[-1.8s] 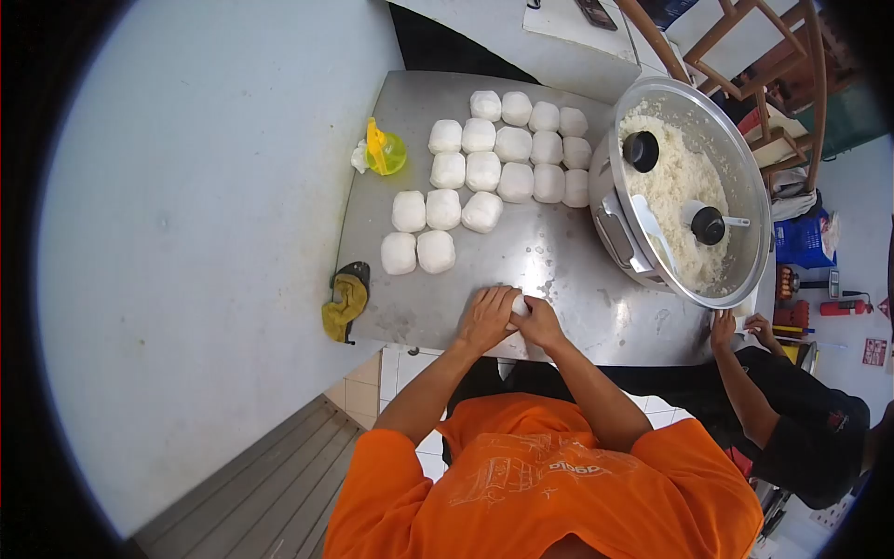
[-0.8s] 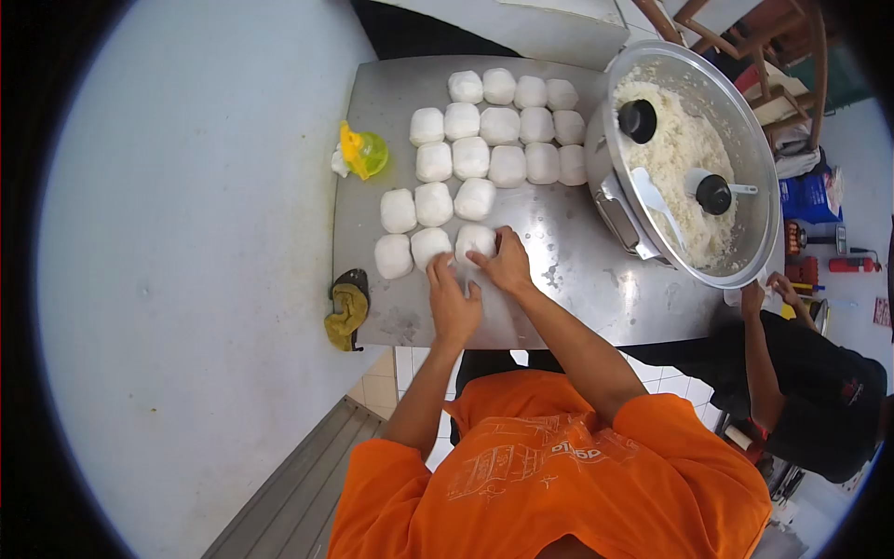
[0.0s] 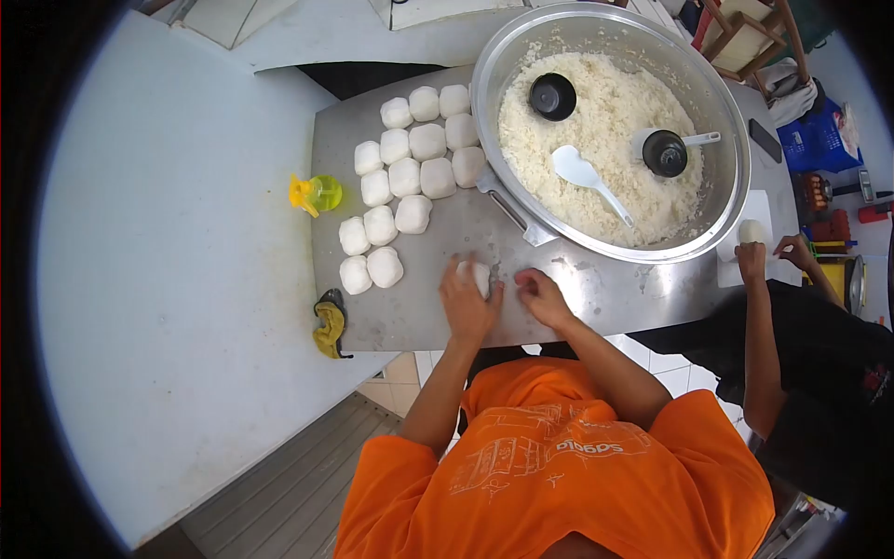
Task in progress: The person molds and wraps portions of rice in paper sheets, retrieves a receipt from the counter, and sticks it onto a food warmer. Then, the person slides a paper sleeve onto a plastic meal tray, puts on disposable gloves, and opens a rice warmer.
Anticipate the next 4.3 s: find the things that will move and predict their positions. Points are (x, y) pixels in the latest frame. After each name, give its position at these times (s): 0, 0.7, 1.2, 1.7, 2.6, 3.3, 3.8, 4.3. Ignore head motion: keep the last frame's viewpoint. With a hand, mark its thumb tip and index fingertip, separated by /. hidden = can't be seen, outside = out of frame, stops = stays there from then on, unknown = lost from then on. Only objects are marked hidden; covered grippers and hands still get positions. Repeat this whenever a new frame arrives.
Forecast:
paper-wrapped rice ball: (476, 278) (416, 256) (416, 256) hidden hidden hidden hidden hidden
left hand: (497, 283)/(468, 260) (573, 348)/(586, 337) outside/(702, 557) outside (633, 531)/(634, 527) (636, 550)/(635, 547) (653, 553)/(652, 550) outside/(667, 555)
right hand: (519, 296)/(517, 279) (626, 343)/(621, 336) (596, 470)/(602, 463) outside outside outside outside outside

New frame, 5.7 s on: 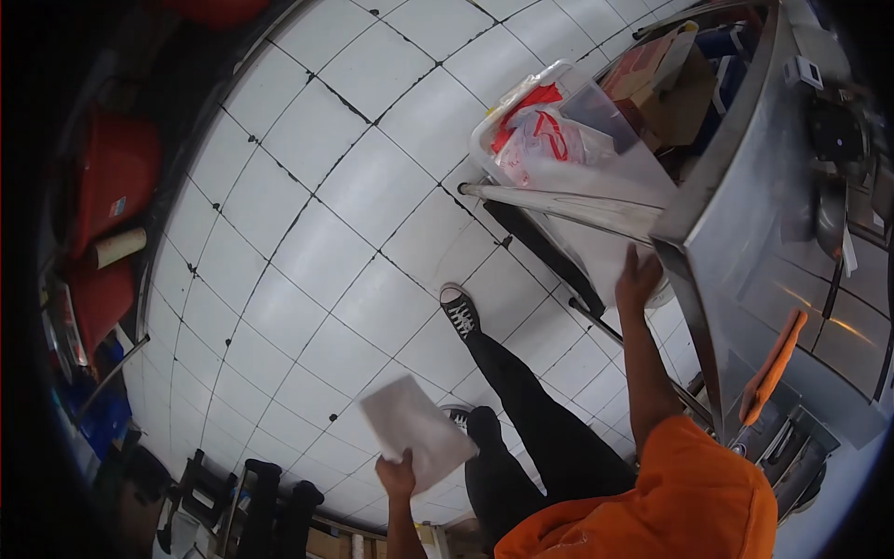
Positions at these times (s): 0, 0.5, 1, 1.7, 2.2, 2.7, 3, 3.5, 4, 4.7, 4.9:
plastic pack of wrapping papers: (416, 430) (605, 288) (407, 538) outside outside outside outside outside outside outside outside
white wrapping paper sheet: (615, 224) (634, 382) outside outside outside outside outside outside outside outside outside
left hand: (411, 448)/(403, 446) (611, 293)/(585, 265) (406, 555)/(431, 509) outside outside outside outside outside outside outside outside
right hand: (621, 251)/(636, 249) (649, 409)/(657, 396) outside outside outside outside outside outside outside outside outside

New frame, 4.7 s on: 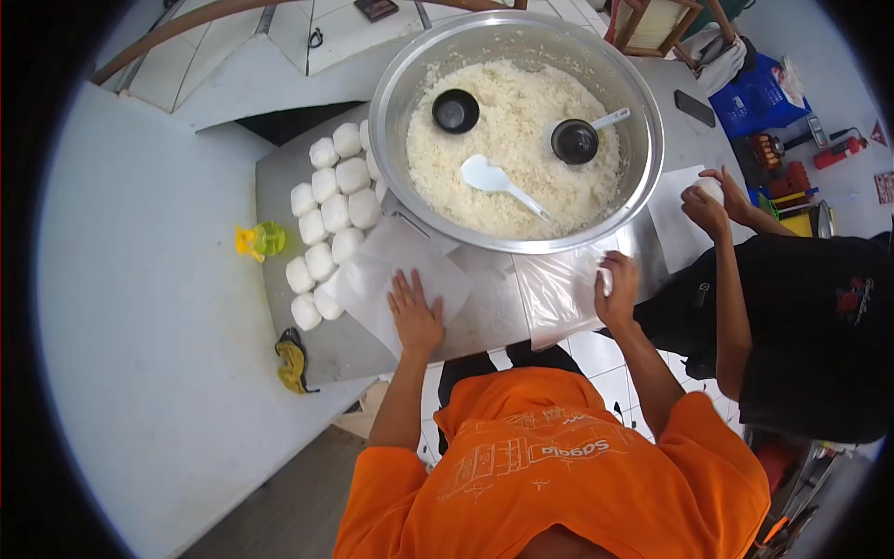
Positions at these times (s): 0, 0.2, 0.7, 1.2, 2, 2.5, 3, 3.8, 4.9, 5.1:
white wrapping paper sheet: (398, 284) (439, 292) (430, 300) stops
molded rice portion: hidden hidden hidden hidden hidden hidden (448, 102) (484, 117) (355, 253) (378, 269)
small black bowl: (455, 110) (455, 110) (460, 113) (482, 125) (497, 166) (505, 190) (443, 119) (472, 125) (358, 262) (429, 285)
white rice paddle: (494, 180) (494, 180) (496, 173) (543, 145) hidden hidden (508, 105) (489, 122) (563, 166) (557, 158)
left hand: (439, 301)/(413, 273) (461, 319)/(447, 284) (432, 105)/(448, 82) (466, 135)/(487, 103) (478, 178)/(504, 142) (493, 201)/(513, 171) (458, 143)/(436, 89) (486, 153)/(468, 96) (375, 289)/(336, 234) (431, 305)/(420, 267)
right hand: (597, 279)/(601, 265) (566, 188)/(573, 179) (532, 182)/(530, 172) (555, 131)/(555, 127) (555, 160)/(558, 162) (530, 181)/(529, 177) (535, 143)/(528, 110) (524, 144)/(513, 128) (570, 198)/(565, 180) (557, 190)/(554, 166)

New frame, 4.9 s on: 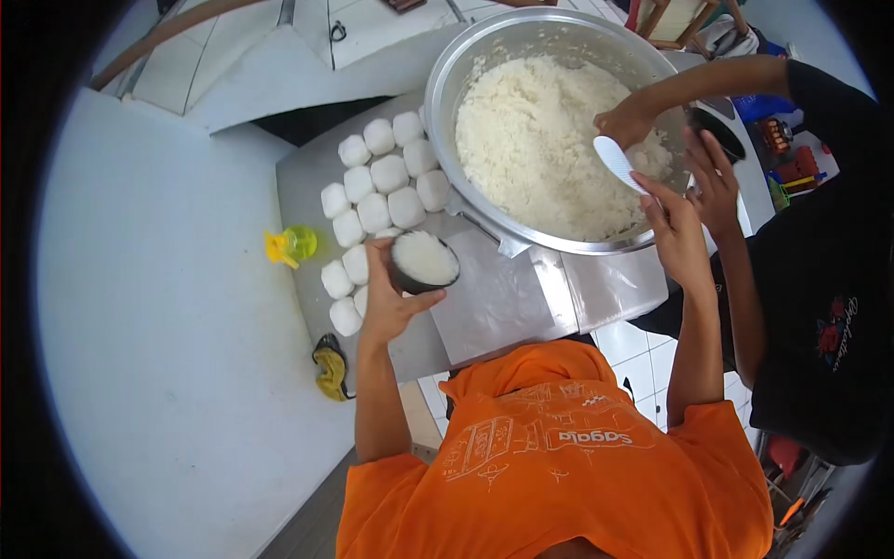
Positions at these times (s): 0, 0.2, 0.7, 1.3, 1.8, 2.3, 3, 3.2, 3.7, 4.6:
white wrapping paper sheet: (489, 296) (489, 296) (489, 296) (489, 296) (489, 296) (486, 294) (476, 290) (478, 286) (465, 280) (486, 307)
molded rice portion: (423, 257) (444, 272) (482, 298) (482, 298) (482, 298) (482, 298) (482, 298) (487, 312) (488, 301) (480, 314)
small black bowl: (422, 266) (482, 283) (565, 167) stops
white rice paddle: (619, 164) (612, 155) (599, 194) stops
left hand: (446, 294)/(399, 237) (486, 304)/(474, 266) (549, 217)/(485, 113) unknown
right hand: (644, 199)/(636, 181) (631, 191)/(626, 167) (627, 247)/(630, 222) (476, 358)/(465, 338) (471, 363)/(465, 346) (528, 357)/(527, 328) (525, 293)/(524, 282) (519, 285)/(514, 266) (504, 287)/(494, 268) (516, 326)/(509, 320)

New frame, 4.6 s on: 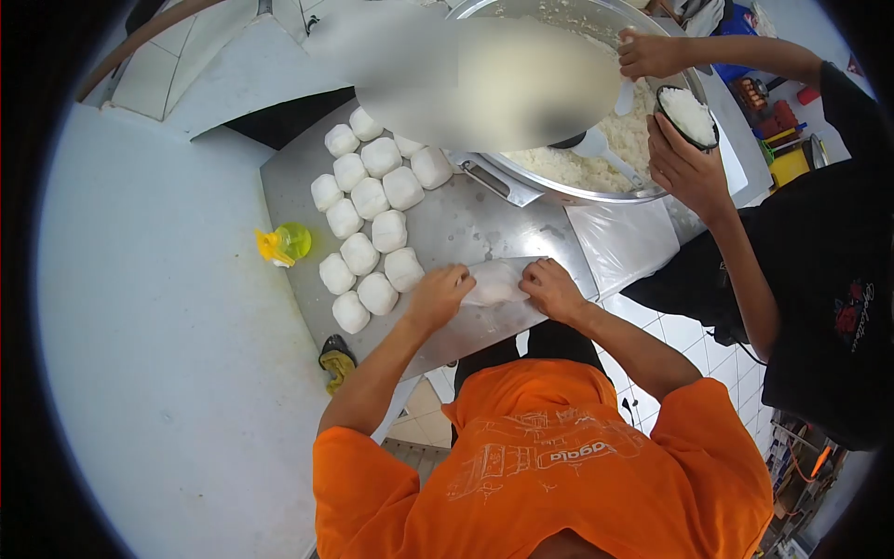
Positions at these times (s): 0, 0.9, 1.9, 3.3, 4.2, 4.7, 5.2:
molded rice portion: (496, 284) (502, 305) (499, 306) (434, 335) (319, 281) stops
left hand: (461, 290)/(467, 284) (477, 316)/(476, 307) (481, 318)/(467, 305) (439, 328)/(403, 328) (311, 281)/(301, 273) (334, 286)/(312, 281) (569, 252)/(558, 227)
right hand: (534, 293)/(526, 287) (524, 293)/(518, 275) (535, 312)/(526, 301) (512, 347)/(505, 342) (514, 267)/(511, 261) (584, 267)/(609, 239) (611, 306)/(606, 270)

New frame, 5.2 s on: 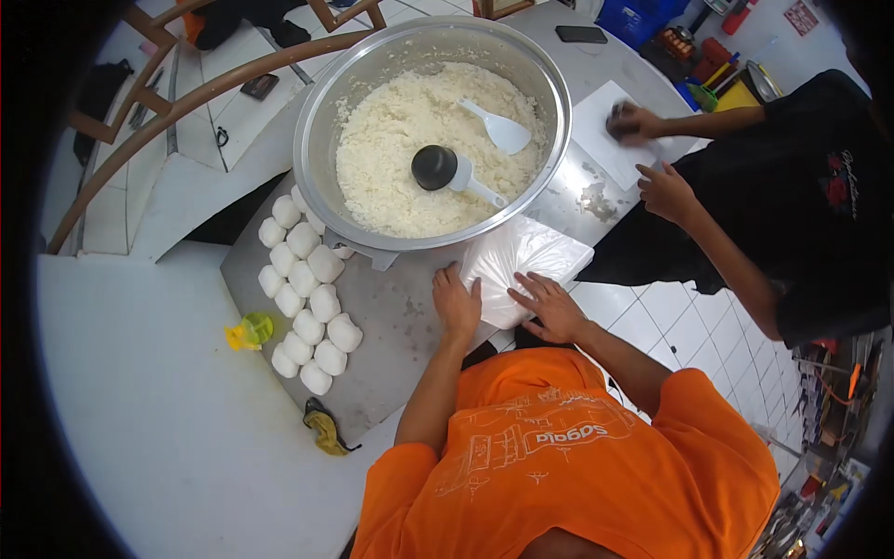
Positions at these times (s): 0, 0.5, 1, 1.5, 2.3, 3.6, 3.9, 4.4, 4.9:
plastic pack of wrapping papers: (522, 266) (523, 269) (500, 292) (463, 290) (465, 295) stops
left hand: (475, 282)/(457, 263) (466, 290)/(459, 280) (433, 332)/(431, 331) (484, 280)/(457, 254) (485, 289)/(459, 266) stops
right hand: (529, 323)/(512, 290) (563, 281)/(560, 271) (557, 272)/(556, 275) (512, 275)/(521, 265) (537, 268)/(539, 263) (521, 281)/(522, 276) (517, 280)/(512, 273) (530, 266)/(533, 268) (560, 282)/(560, 281)

